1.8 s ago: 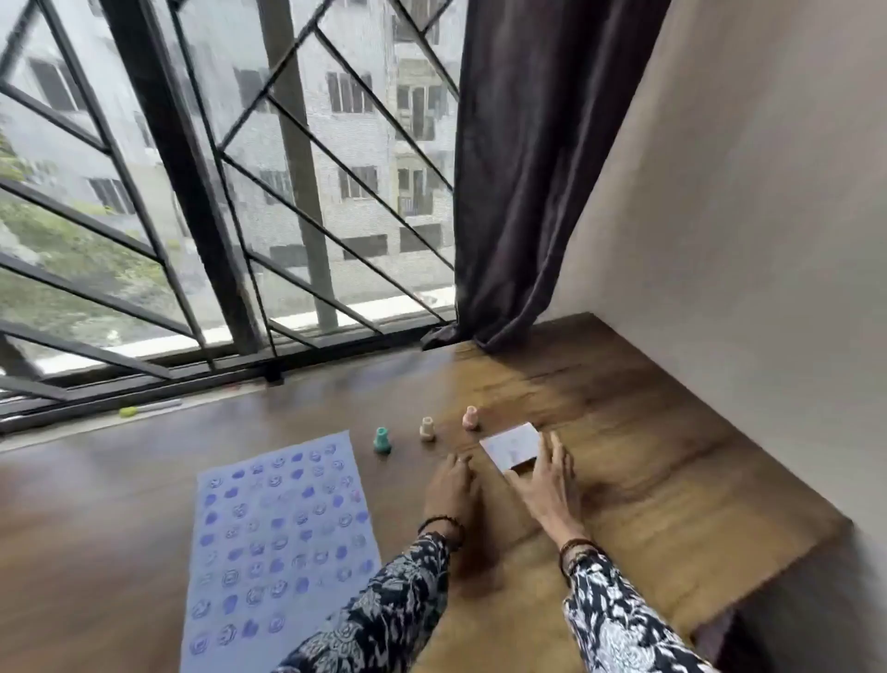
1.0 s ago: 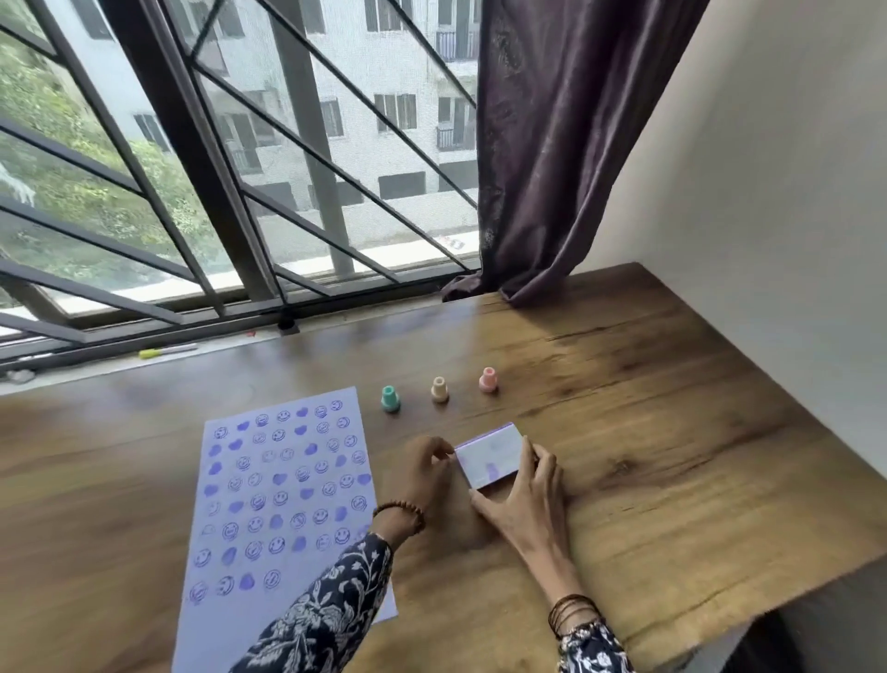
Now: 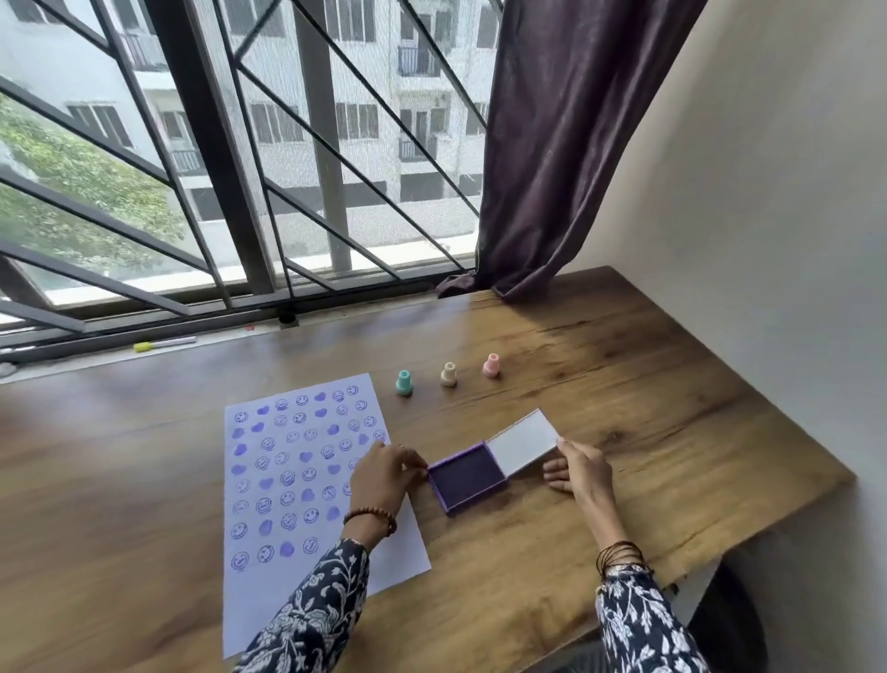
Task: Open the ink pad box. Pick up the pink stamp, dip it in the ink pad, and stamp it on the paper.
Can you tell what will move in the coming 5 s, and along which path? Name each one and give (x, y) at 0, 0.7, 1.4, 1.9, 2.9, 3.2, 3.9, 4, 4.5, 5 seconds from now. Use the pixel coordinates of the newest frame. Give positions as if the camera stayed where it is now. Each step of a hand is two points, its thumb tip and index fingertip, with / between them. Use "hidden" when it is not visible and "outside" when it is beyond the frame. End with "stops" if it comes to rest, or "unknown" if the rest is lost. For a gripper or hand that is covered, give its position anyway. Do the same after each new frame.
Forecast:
purple ink pad box with white lid: (467, 477) (465, 481) (465, 481) (465, 481) (445, 487) (463, 476) stops
pink stamp: (492, 365) (490, 367) (474, 401) (480, 449) (446, 479) (440, 487) (323, 541) (323, 538) (334, 536) (390, 476)
pink-rimmed yellow smiley stamp cap: hidden hidden (460, 401) (429, 436) stops
left hand: (423, 467)/(427, 465) (479, 391)/(484, 385) (467, 405)/(470, 402) (428, 449)/(428, 417) (453, 512)/(437, 455) (366, 532)/(340, 467) (240, 596)/(241, 509) (242, 595)/(240, 510) (237, 597)/(243, 520) (268, 550)/(267, 487)
right hand: (558, 443)/(546, 449) (489, 366)/(483, 356) (486, 391)/(470, 398) (490, 452)/(481, 444) (447, 462)/(446, 472) (434, 488)/(439, 494) (309, 536)/(319, 529) (310, 535)/(322, 527) (328, 520)/(336, 525) (382, 479)/(379, 474)

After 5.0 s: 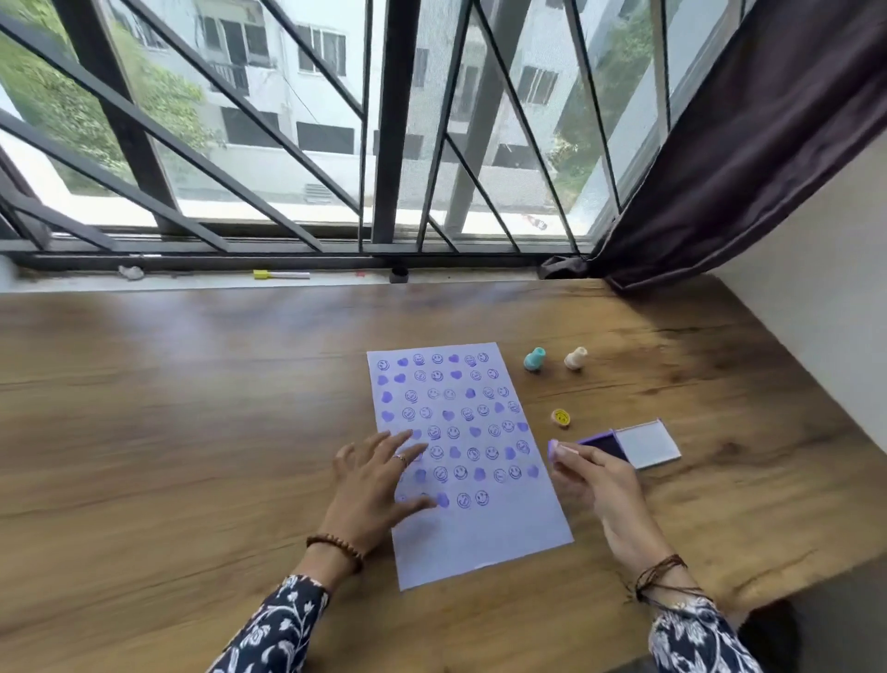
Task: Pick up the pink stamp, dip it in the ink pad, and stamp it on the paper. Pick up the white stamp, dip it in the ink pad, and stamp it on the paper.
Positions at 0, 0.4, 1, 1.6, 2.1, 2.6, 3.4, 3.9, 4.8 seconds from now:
pink stamp: (557, 450) (621, 428) (620, 400) (618, 391) (648, 380) (625, 355) stops
white stamp: (575, 358) (575, 358) (575, 358) (575, 358) (575, 358) (575, 358) (608, 369) (619, 417) (605, 463)
pink-rimmed yellow smiley stamp cap: (560, 416) (561, 417) (594, 397) (593, 392) (626, 385) hidden hidden hidden hidden
white stamp cap with orange heart: hidden hidden hidden hidden hidden hidden hidden (610, 411) (552, 429)
left hand: (436, 497)/(427, 438) (569, 424)/(563, 410) (601, 404)/(612, 407) (604, 398)/(612, 398) (624, 391)/(638, 395) (588, 375)/(592, 380) (593, 369)/(596, 360) (611, 410)/(624, 411) (587, 479)/(568, 431)
right hand: (554, 452)/(549, 447) (624, 428)/(618, 424) (627, 413)/(631, 394) (631, 399)/(626, 383) (649, 383)/(644, 370) (623, 357)/(624, 349) (612, 368)/(611, 363) (624, 413)/(627, 422) (608, 461)/(603, 462)

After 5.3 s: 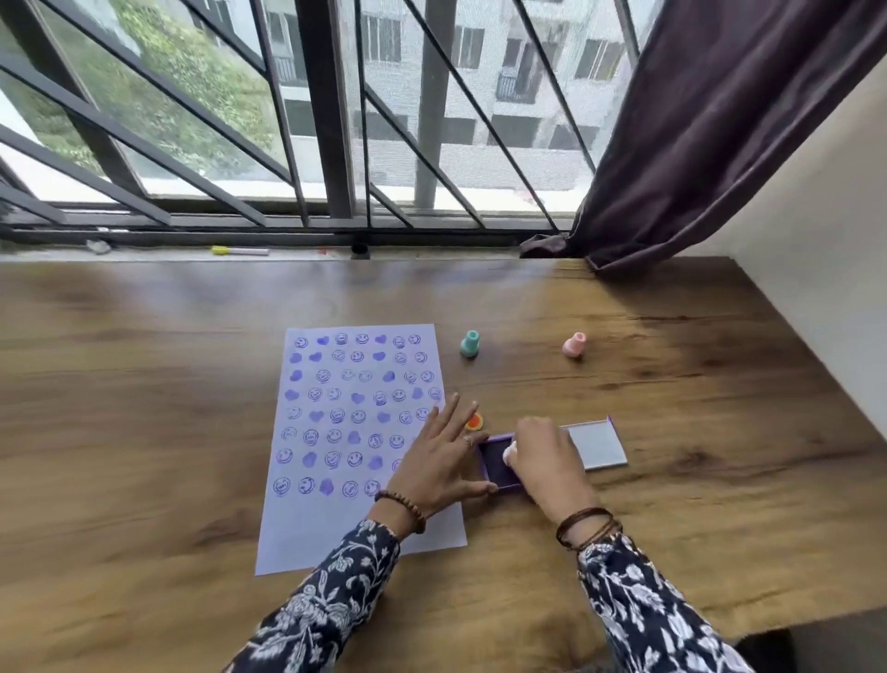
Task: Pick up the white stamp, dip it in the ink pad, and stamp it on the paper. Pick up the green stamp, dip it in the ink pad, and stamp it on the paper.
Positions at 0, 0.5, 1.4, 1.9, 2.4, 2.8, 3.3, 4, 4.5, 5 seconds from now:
white stamp: (510, 454) (408, 490) (390, 485) (485, 444) (540, 427) (532, 405) (534, 387) (531, 343) stops
green stamp: (470, 343) (470, 343) (470, 343) (470, 343) (470, 343) (470, 343) (470, 343) (470, 343) (470, 343) (489, 365)
white stamp cap with orange heart: (474, 422) (474, 422) (474, 422) (474, 422) (482, 410) (513, 403) (515, 388) hidden hidden hidden
left hand: (496, 483)/(489, 423) (299, 499)/(298, 419) (287, 516)/(289, 425) (369, 441)/(377, 419) (486, 414)/(486, 406) (508, 399)/(518, 401) (512, 389)/(521, 383) (528, 350)/(528, 341) (462, 359)/(460, 360) (472, 368)/(482, 360)
right hand: (519, 443)/(521, 444) (404, 493)/(406, 485) (398, 474)/(403, 477) (478, 444)/(478, 438) (535, 428)/(534, 422) (528, 417)/(533, 398) (532, 391)/(532, 373) (533, 359)/(531, 340) (493, 369)/(494, 361) (488, 368)/(484, 357)

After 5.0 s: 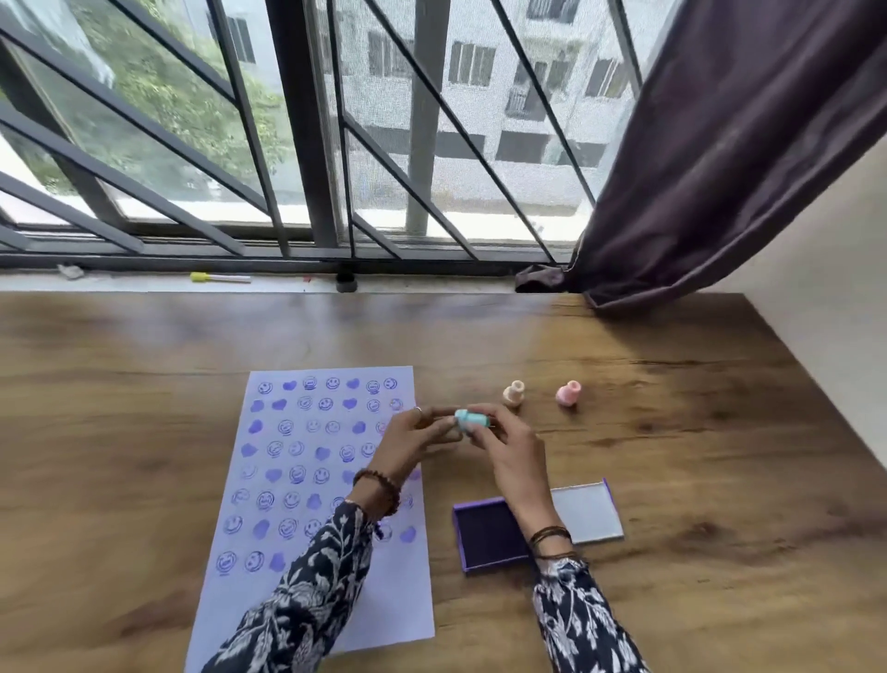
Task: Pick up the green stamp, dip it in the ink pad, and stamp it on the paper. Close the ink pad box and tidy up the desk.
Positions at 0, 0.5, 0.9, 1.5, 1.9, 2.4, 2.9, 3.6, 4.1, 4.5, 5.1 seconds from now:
green stamp: (471, 420) (493, 505) (493, 539) (487, 535) (367, 562) (378, 554) (378, 554) (511, 485) (482, 459) (492, 439) (479, 420)
green-rimmed yellow stamp cap: (457, 420) (433, 487) (430, 488) (425, 490) (422, 491) (422, 491) (422, 491) (431, 476) (464, 457) (474, 438) (465, 423)
left hand: (453, 423)/(464, 415) (441, 496)/(442, 479) (463, 561)/(465, 480) (458, 556)/(465, 482) (241, 561)/(247, 473) (220, 591)/(228, 490) (222, 593)/(230, 492) (431, 490)/(438, 472) (458, 455)/(467, 453) (465, 435)/(480, 438) (460, 426)/(472, 416)
right hand: (470, 424)/(466, 411) (504, 506)/(496, 496) (491, 544)/(493, 520) (495, 533)/(490, 515) (354, 569)/(365, 547) (371, 556)/(385, 537) (377, 553)/(384, 543) (509, 486)/(506, 479) (484, 472)/(486, 446) (489, 447)/(493, 427) (479, 424)/(482, 404)

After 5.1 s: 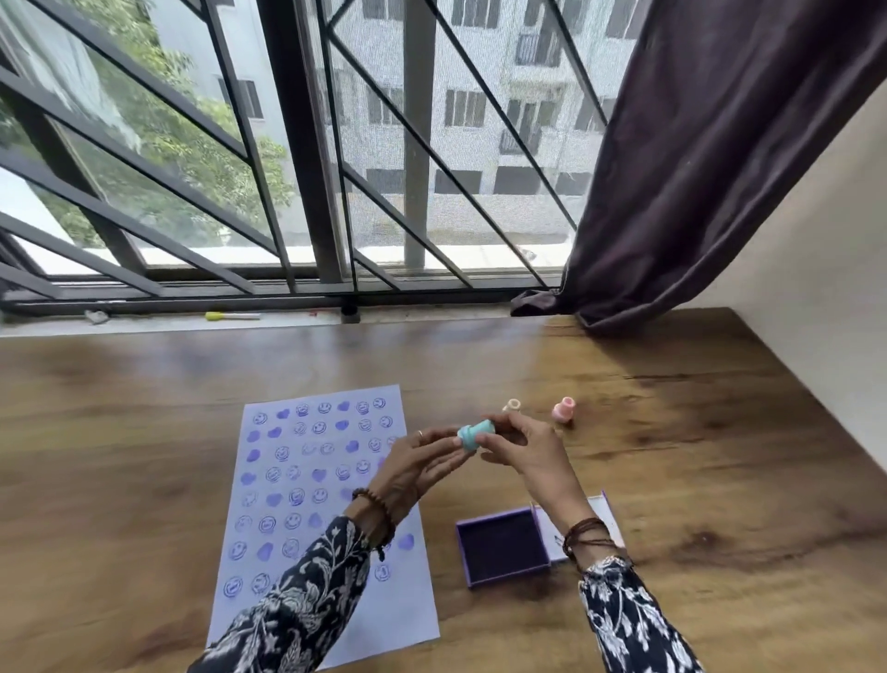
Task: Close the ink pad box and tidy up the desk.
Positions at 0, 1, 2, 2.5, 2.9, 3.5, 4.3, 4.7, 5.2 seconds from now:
purple ink pad box with white lid: (503, 547) (503, 547) (503, 544) (496, 541) (496, 548) (489, 548) (490, 557) (488, 561) (485, 552)
green stamp: (475, 434) (450, 416) stops
left hand: (458, 442)/(469, 432) (461, 489)/(454, 460) (456, 563)/(454, 507) (446, 518)/(454, 515) stops
right hand: (476, 438)/(477, 419) (517, 465)/(517, 455) (482, 606)/(484, 589) (471, 564)/(518, 515) (470, 575)/(520, 535) (464, 569)/(512, 526) (461, 585)/(514, 542) (453, 579)/(517, 548) (453, 562)/(518, 528)

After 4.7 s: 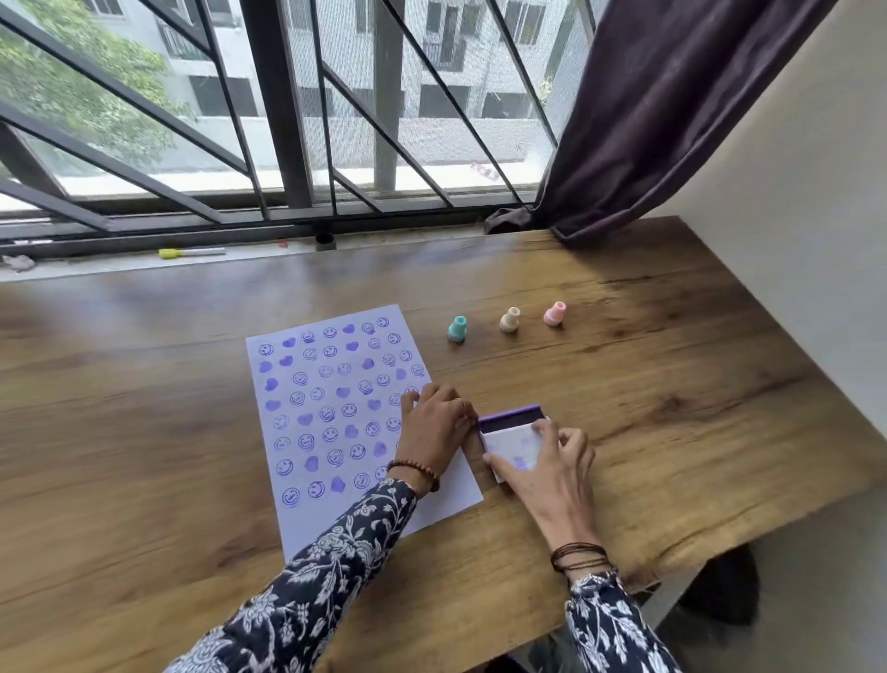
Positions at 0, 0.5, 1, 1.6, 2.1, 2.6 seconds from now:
purple ink pad box with white lid: (516, 441) (513, 434) (557, 402) (597, 350) stops
left hand: (470, 410)/(474, 412) (474, 412)/(477, 411) (526, 402)/(517, 402) (568, 365)/(556, 356) (366, 462)/(367, 452) (337, 499)/(316, 456)
right hand: (486, 461)/(535, 430) (485, 448)/(533, 414) (570, 410)/(582, 393) (599, 362)/(617, 351) (412, 466)/(419, 435) (413, 481)/(436, 445)

